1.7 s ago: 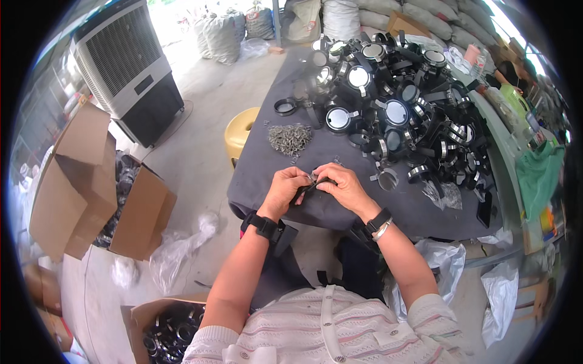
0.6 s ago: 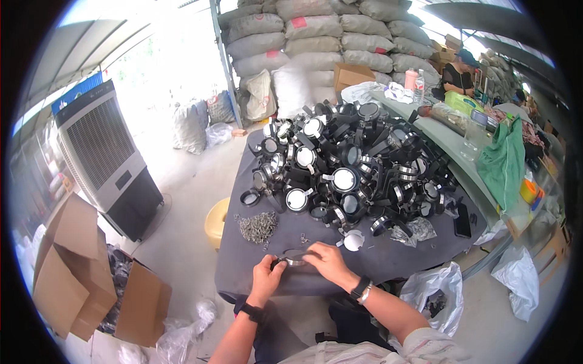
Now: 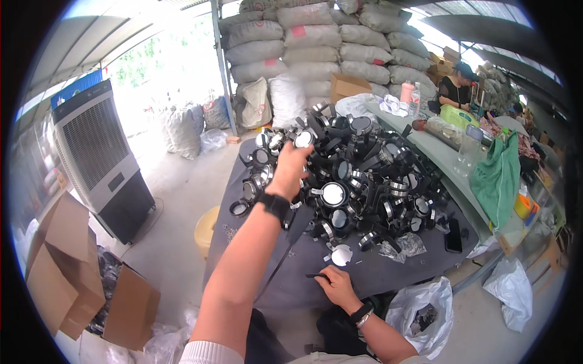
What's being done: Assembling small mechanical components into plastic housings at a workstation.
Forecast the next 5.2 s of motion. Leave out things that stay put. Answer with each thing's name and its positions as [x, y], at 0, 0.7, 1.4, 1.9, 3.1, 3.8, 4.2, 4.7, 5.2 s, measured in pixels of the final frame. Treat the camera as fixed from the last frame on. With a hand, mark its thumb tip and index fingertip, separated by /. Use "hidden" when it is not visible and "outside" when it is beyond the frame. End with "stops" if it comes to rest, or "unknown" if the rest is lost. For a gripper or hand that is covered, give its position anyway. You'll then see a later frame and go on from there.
black handled housing with steel band: hidden hidden hidden hidden hidden [187, 305] [264, 276] [277, 262] [278, 263]
flat black plastic tool: [315, 276] [315, 281] [315, 283] hidden [303, 270] hidden hidden hidden hidden
left hand: [312, 147]/[298, 144] outside [148, 345]/[148, 346] [162, 360]/[160, 360] [134, 360]/[128, 359] [180, 312]/[180, 310] [262, 274]/[257, 273] [286, 274]/[268, 257] [286, 272]/[278, 258]
right hand: [318, 278]/[323, 276] [318, 282]/[323, 280] [314, 284]/[319, 281] [259, 239]/[264, 231] [306, 275]/[313, 261] [307, 275]/[310, 271] [302, 275]/[305, 273] [310, 272]/[313, 265] [312, 276]/[315, 270]

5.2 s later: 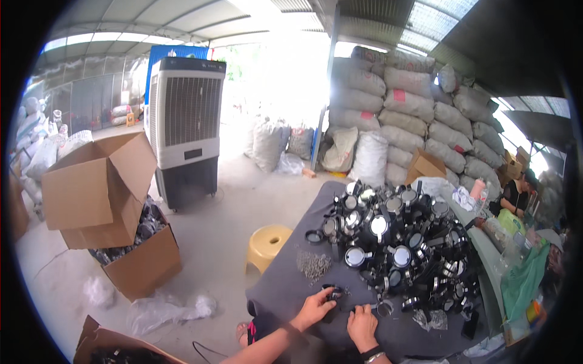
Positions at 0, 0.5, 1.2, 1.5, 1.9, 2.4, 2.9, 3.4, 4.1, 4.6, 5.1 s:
round steel lid with tab: [384, 308] [384, 308] [384, 308] [384, 308] [384, 308] [387, 301] [386, 284] [386, 280] [333, 283] stops
right hand: [351, 314]/[357, 311] [374, 323]/[376, 323] [444, 326]/[445, 326] [438, 335]/[441, 338] [438, 329]/[438, 330] [387, 310]/[391, 308] [375, 298]/[382, 299] [385, 288]/[386, 287] [338, 291]/[338, 288] [336, 295]/[336, 292] [384, 309]/[384, 307]

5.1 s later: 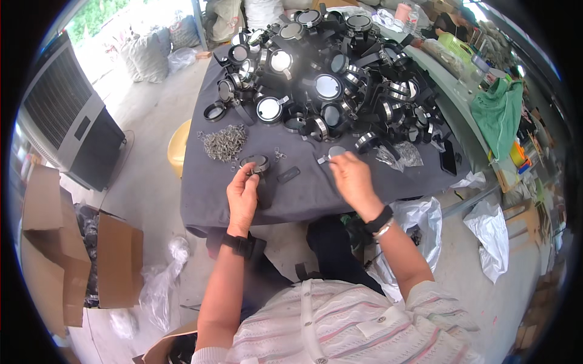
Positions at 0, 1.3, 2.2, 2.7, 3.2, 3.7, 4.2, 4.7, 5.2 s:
black handled housing with steel band: [255, 166] [254, 163] [250, 167] [254, 167] [256, 167] [255, 168] [257, 166] [254, 172] [253, 178]
left hand: [255, 175]/[257, 164] [252, 169]/[257, 164] [251, 177]/[252, 169] [251, 176]/[254, 169] [254, 176]/[256, 169] [252, 178]/[254, 171] [253, 172]/[255, 165] [243, 177]/[246, 172] [245, 176]/[250, 171]
right hand: [333, 165]/[332, 162] [274, 168]/[274, 167] [273, 170]/[275, 170] [353, 167]/[353, 166] [349, 164]/[350, 163] [272, 177]/[272, 175] [266, 169]/[264, 171] [259, 170]/[257, 167] [252, 176]/[257, 170]

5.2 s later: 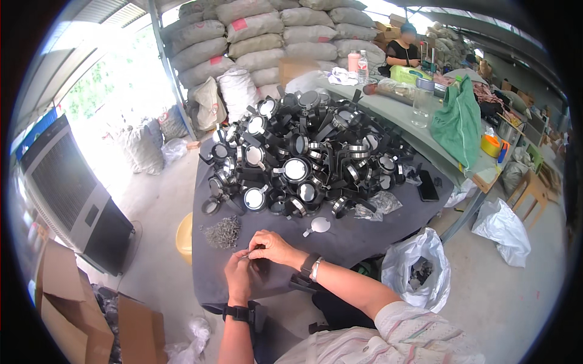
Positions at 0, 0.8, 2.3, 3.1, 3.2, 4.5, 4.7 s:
black handled housing with steel band: [252, 258] [254, 253] [255, 261] [261, 258] [258, 254] [339, 112] hidden
flat black plastic tool: [279, 251] [279, 251] hidden [271, 242] [274, 239] hidden hidden
left hand: [245, 257]/[249, 252] [245, 259]/[243, 257] [259, 264]/[253, 262] [252, 263]/[248, 263] [248, 262]/[247, 261] [257, 259]/[256, 256] [252, 261]/[252, 258]
right hand: [251, 256]/[254, 250] [304, 233]/[305, 228] [259, 258]/[259, 254] [266, 249]/[266, 247] [270, 248]/[272, 246] [335, 113]/[340, 114] [303, 139]/[307, 139]

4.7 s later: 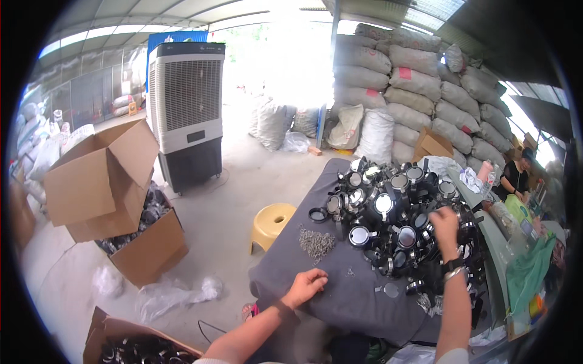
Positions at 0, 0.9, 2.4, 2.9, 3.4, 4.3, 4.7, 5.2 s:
black handled housing with steel band: hidden hidden hidden hidden [182, 285] [330, 273] [331, 269] [334, 270]
left hand: [325, 279]/[326, 277] outside outside/[176, 360] [172, 360]/[167, 355] [189, 301]/[187, 301] [332, 288]/[335, 271] [332, 282]/[335, 270] [336, 283]/[335, 266]
right hand: [431, 218]/[433, 219] [353, 297]/[353, 300] [355, 306]/[358, 306] [359, 295]/[367, 294] [353, 293]/[358, 288] [331, 295]/[332, 294] [355, 273]/[358, 272] [363, 284]/[364, 285]

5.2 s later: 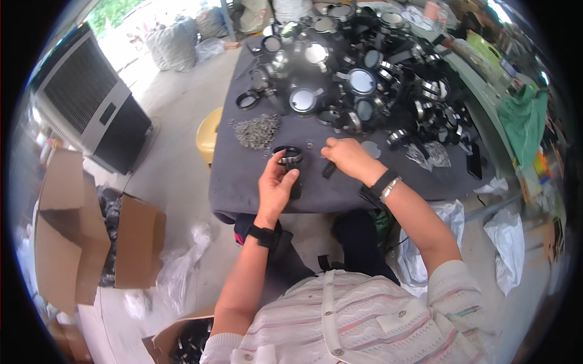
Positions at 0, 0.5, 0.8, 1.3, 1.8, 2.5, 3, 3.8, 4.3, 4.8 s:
round steel lid with tab: [370, 149] [370, 149] [370, 149] [370, 149] [360, 151] [368, 156] [289, 145] [286, 153] stops
left hand: [297, 170]/[286, 151] [291, 173]/[283, 155] [292, 173]/[284, 155] [292, 174]/[285, 156] [290, 174]/[285, 156] [297, 176]/[284, 154] [296, 173]/[277, 145] [299, 173]/[293, 157] [287, 167]/[290, 158] [284, 165]/[289, 157]
right hand: [331, 157]/[332, 157] [380, 162]/[379, 160] [401, 156]/[397, 146] [399, 164]/[393, 159] [358, 154]/[359, 150] [371, 157]/[372, 155] [302, 147]/[306, 145] [301, 169]/[297, 163] [314, 154]/[312, 148] [406, 155]/[405, 155]

